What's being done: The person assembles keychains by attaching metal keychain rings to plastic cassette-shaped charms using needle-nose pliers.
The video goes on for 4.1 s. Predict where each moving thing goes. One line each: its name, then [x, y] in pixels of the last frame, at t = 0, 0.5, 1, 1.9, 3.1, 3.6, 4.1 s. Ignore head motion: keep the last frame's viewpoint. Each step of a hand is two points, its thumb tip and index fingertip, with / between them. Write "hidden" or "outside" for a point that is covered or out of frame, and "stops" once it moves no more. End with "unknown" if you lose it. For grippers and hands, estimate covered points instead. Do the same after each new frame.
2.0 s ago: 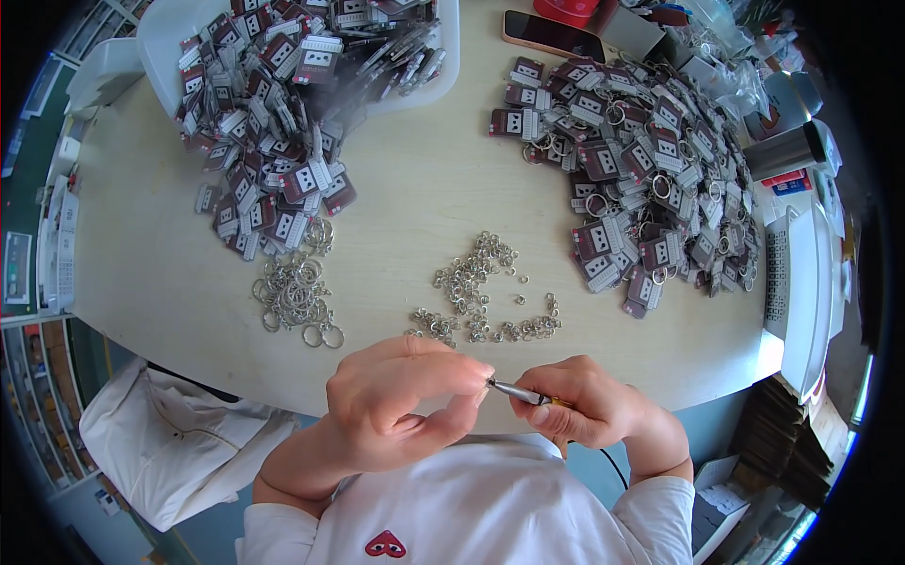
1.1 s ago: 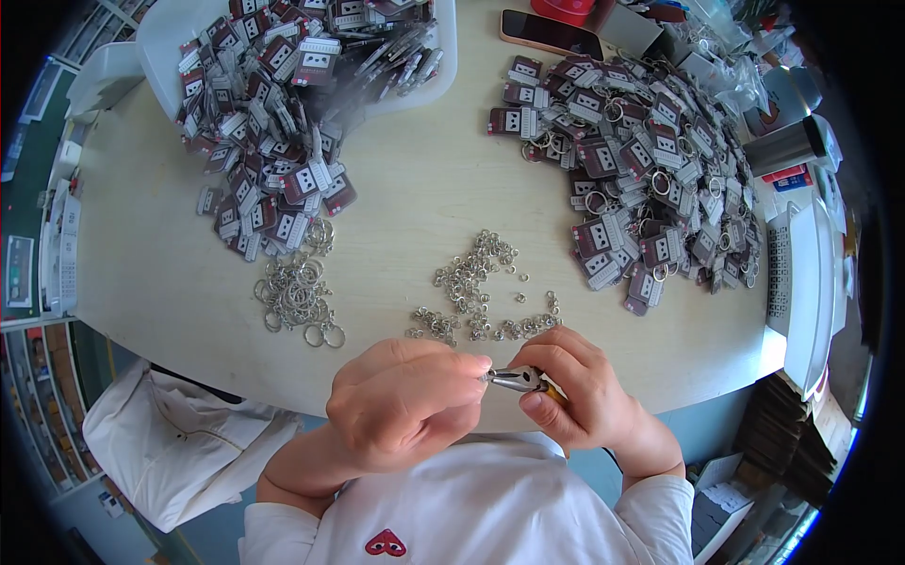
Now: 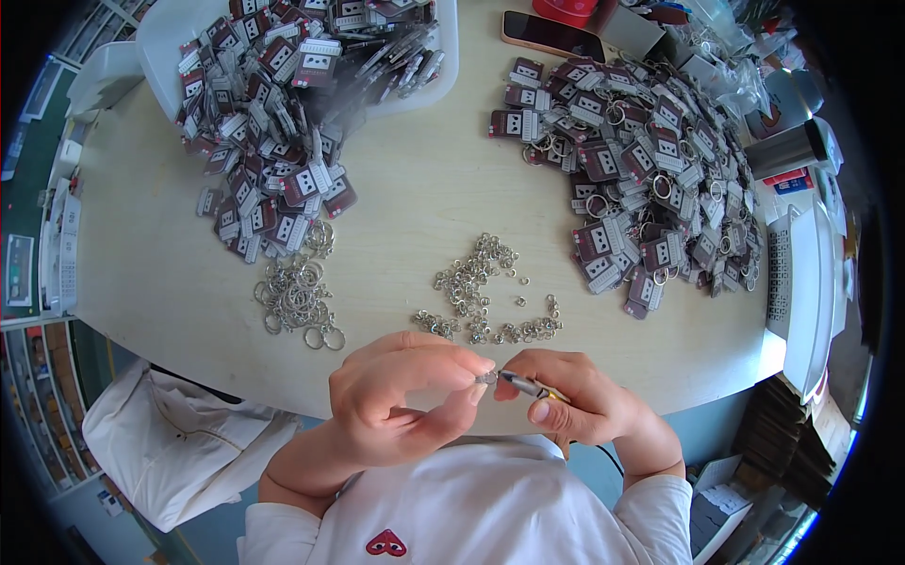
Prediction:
yellow-handled needle-nose pliers: [529, 387] [518, 379] [698, 202] [524, 275] [530, 292] [581, 326] [607, 324]
maroon and white plastic charm: hidden hidden [335, 199] [388, 244] [388, 244] [388, 244] [397, 235]
metal key ring with chain: hidden hidden hidden [341, 251] [459, 288] [497, 335] [553, 284]
left hand: [471, 380]/[466, 374] [466, 374]/[467, 365] [351, 242]/[337, 213] [336, 269]/[331, 232] [434, 288]/[446, 286] [480, 368]/[475, 340] [401, 256]/[369, 214]
right hand: [529, 414]/[500, 398] [516, 406]/[509, 369] [713, 196]/[678, 182] [534, 285]/[535, 268] [497, 317]/[507, 304] [538, 304]/[554, 304] [555, 303]/[576, 308]

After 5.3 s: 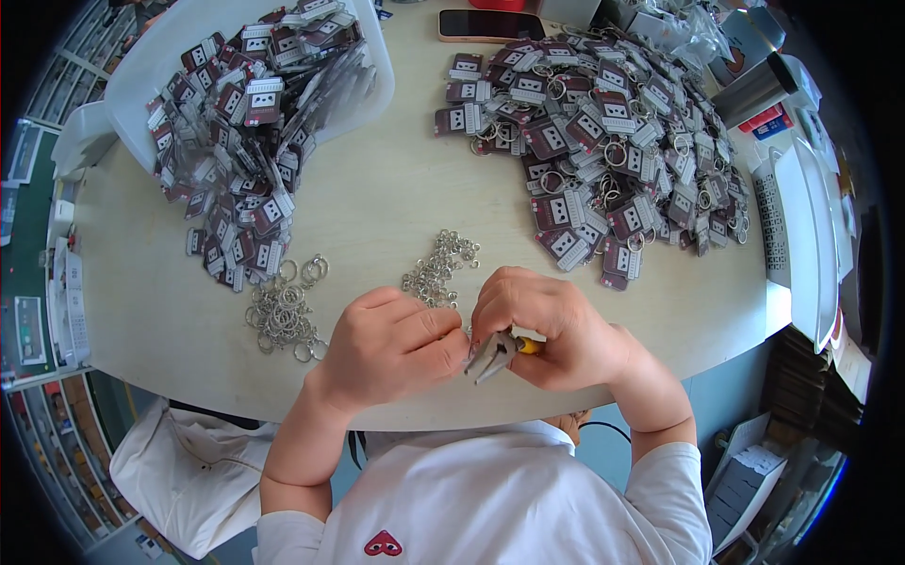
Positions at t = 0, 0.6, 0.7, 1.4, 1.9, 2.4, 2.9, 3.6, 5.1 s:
yellow-handled needle-nose pliers: [502, 349] [546, 379] [535, 385] [481, 349] [526, 283] [561, 227] [511, 283] [497, 289] [563, 267]
maroon and white plastic charm: [465, 359] [452, 350] [448, 349] [430, 352] [561, 236] [531, 170] [498, 109] stops
metal key ring with chain: hidden hidden hidden hidden hidden [294, 288] [380, 297] [414, 304] [495, 269]
left hand: [453, 346]/[453, 341] [462, 343]/[467, 310] [461, 347]/[457, 312] [450, 346]/[450, 323] [369, 301]/[353, 278] [315, 280]/[309, 268] [365, 292]/[383, 289] [435, 307]/[422, 293] [267, 267]/[256, 253]
right hand: [502, 343]/[486, 335] [494, 345]/[506, 358] [494, 344]/[499, 355] [488, 328]/[475, 307] [578, 228]/[567, 198] [544, 240]/[548, 232] [544, 285]/[528, 271] [465, 309]/[475, 307] [518, 268]/[525, 265]

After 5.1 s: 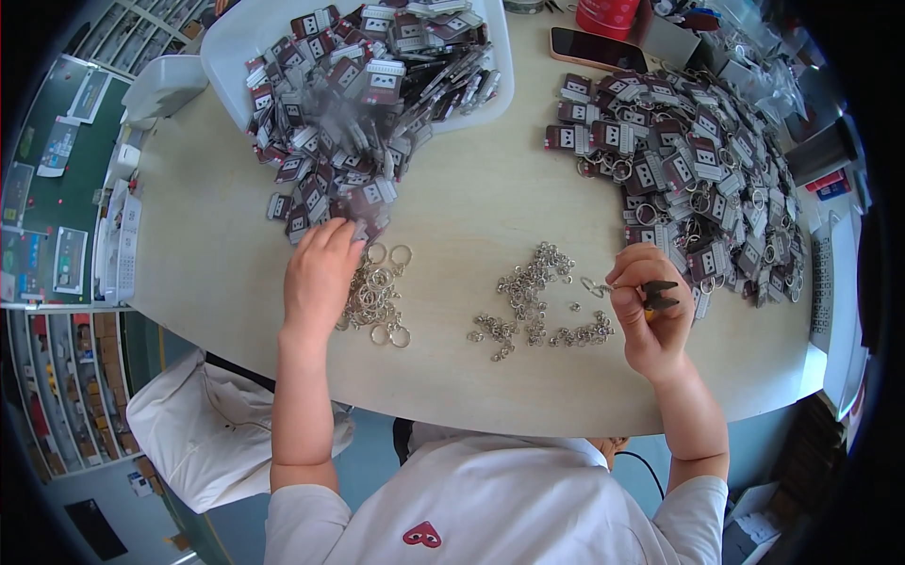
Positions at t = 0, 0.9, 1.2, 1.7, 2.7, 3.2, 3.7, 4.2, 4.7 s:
yellow-handled needle-nose pliers: [653, 295] [601, 320] [591, 337] [616, 398] [572, 346] [563, 352] [558, 357] stops
maroon and white plastic charm: [362, 223] [524, 325] [533, 349] [536, 356] [524, 348] [512, 350] [478, 368] [516, 384] [527, 366]
metal key ring with chain: [594, 287] [575, 337] hidden hidden hidden hidden hidden hidden hidden
left hand: [356, 245]/[346, 229] [561, 325]/[554, 316] [552, 344]/[553, 333] [537, 340]/[530, 276] [542, 336]/[536, 315] [541, 347]/[530, 320] [523, 364]/[489, 343] [530, 369]/[512, 372] [525, 359]/[506, 361]
right hand: [614, 290]/[621, 287] [575, 329]/[584, 316] [580, 350]/[577, 324] [575, 360]/[584, 359] [578, 324]/[582, 301] [575, 336]/[572, 320] [557, 371]/[560, 347] [555, 379]/[559, 358] [554, 378]/[551, 358]

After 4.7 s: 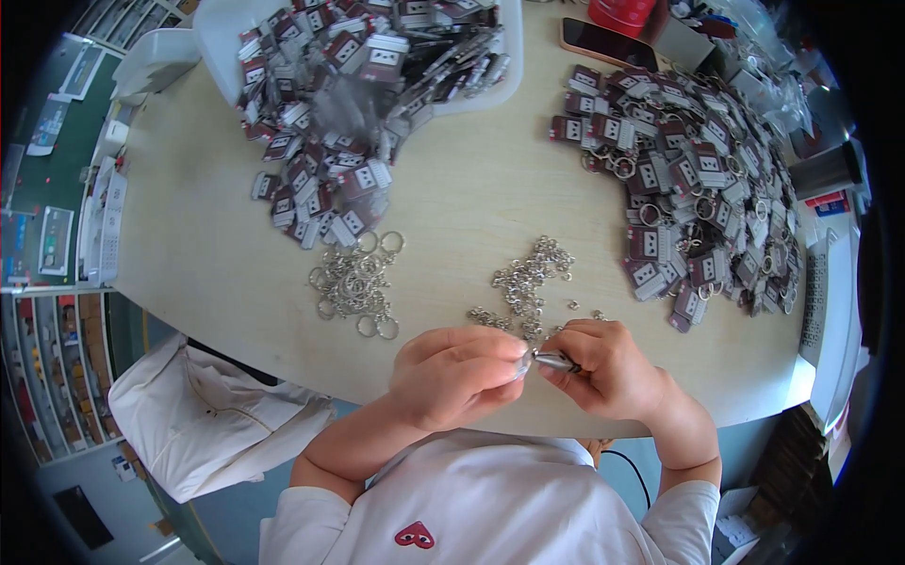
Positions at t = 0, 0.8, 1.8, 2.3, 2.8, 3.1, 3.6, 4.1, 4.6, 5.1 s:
yellow-handled needle-nose pliers: [560, 362] [613, 287] [637, 267] [603, 291] [588, 315] [588, 310] [670, 304] [649, 299] [616, 321] [610, 335]
maroon and white plastic charm: [520, 364] [698, 172] stops
maroon and white plastic charm: hidden hidden hidden hidden hidden hidden hidden [364, 209] [541, 286] [536, 328]
metal key ring with chain: hidden [380, 260] [494, 298] [510, 305] [522, 327] [519, 333] [596, 292] [595, 304] [569, 334] hidden
left hand: [524, 361]/[507, 364] [398, 265]/[383, 254] [506, 292]/[487, 285] [530, 308]/[499, 296] [541, 332]/[508, 318] [537, 339]/[506, 326] [371, 233]/[349, 207] [346, 215]/[342, 204] [551, 303]/[521, 251] [555, 349]/[539, 312]
right hand: [549, 379]/[548, 359] [611, 298]/[614, 288] [638, 281]/[642, 267] [599, 301]/[601, 292] [554, 336]/[561, 324] [551, 334]/[562, 328] [626, 299]/[636, 297] [607, 303]/[617, 294] [576, 328]/[594, 307] [575, 348]/[588, 343]

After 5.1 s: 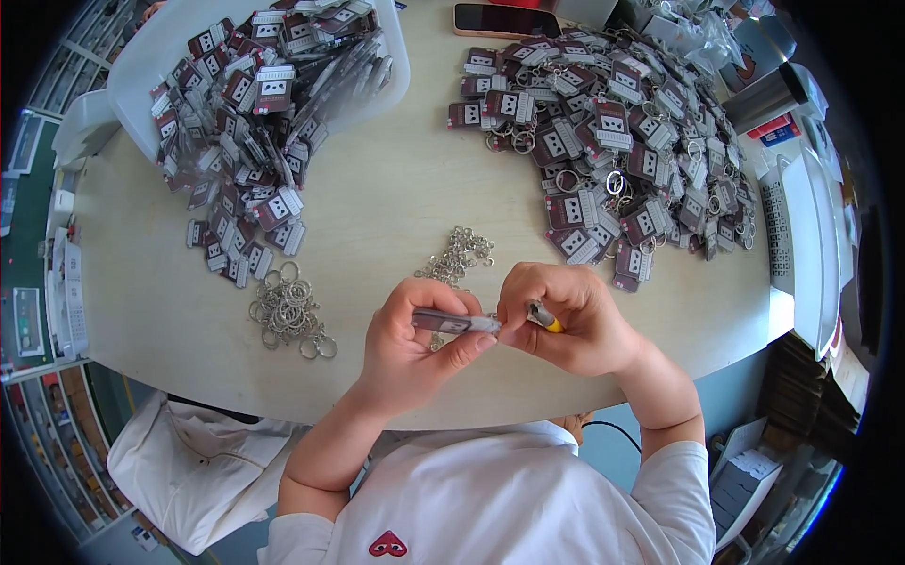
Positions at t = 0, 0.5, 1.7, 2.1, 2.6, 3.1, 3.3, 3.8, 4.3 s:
yellow-handled needle-nose pliers: [539, 314] [537, 403] [490, 343] [513, 321] [686, 172] [481, 269] [484, 271] [512, 283] [582, 310]
maroon and white plastic charm: [455, 322] [457, 345] [434, 347] [455, 339] hidden hidden hidden hidden hidden
metal key ring with chain: hidden hidden hidden hidden [293, 295] [390, 297] [403, 300] [433, 323] [517, 279]
left hand: [481, 339]/[453, 305] [459, 341]/[486, 297] [458, 341]/[455, 317] [451, 341]/[446, 310] [306, 300]/[294, 284] [385, 290]/[377, 287] [420, 304]/[397, 291] [454, 324]/[412, 319] [385, 309]/[368, 295]
right hand: [505, 334]/[515, 326] [508, 363]/[511, 365] [504, 322]/[493, 304] [520, 314]/[503, 298] [660, 161]/[661, 151] [501, 274]/[492, 256] [506, 274]/[495, 258] [473, 327]/[478, 316] [537, 286]/[539, 287]

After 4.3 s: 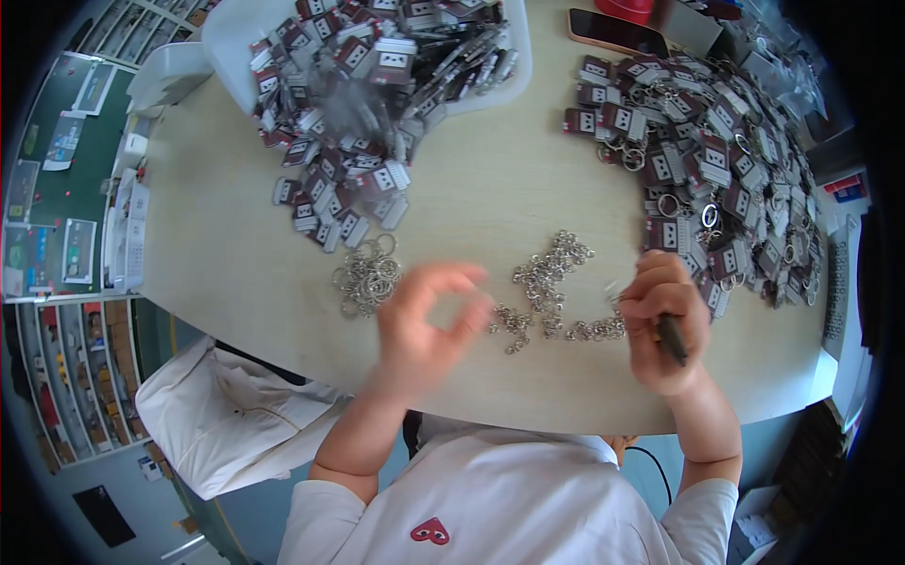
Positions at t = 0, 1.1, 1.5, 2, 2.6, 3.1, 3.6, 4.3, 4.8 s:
yellow-handled needle-nose pliers: [669, 333] [636, 338] [628, 332] [615, 363] [616, 386] [633, 375] [616, 432] [586, 345] [581, 351]
maroon and white plastic charm: hidden [529, 329] [547, 331] [562, 321] [577, 344] [570, 350] [567, 363] [556, 366] [546, 366]
metal key ring with chain: [615, 292] [582, 328] hidden hidden hidden hidden hidden hidden hidden
left hand: [479, 299]/[466, 283] [541, 344]/[537, 306] [566, 341]/[571, 301] [580, 328]/[569, 305] [562, 354]/[571, 346] [568, 362]/[566, 356] [569, 369]/[579, 341] [558, 355]/[559, 328] [552, 361]/[555, 336]
right hand: [631, 302]/[636, 304] [603, 336]/[609, 328] [598, 337]/[602, 323] [611, 330]/[611, 326] [605, 354]/[594, 354] [594, 347]/[606, 352] [590, 375]/[606, 379] [597, 323]/[588, 302] [588, 334]/[581, 318]

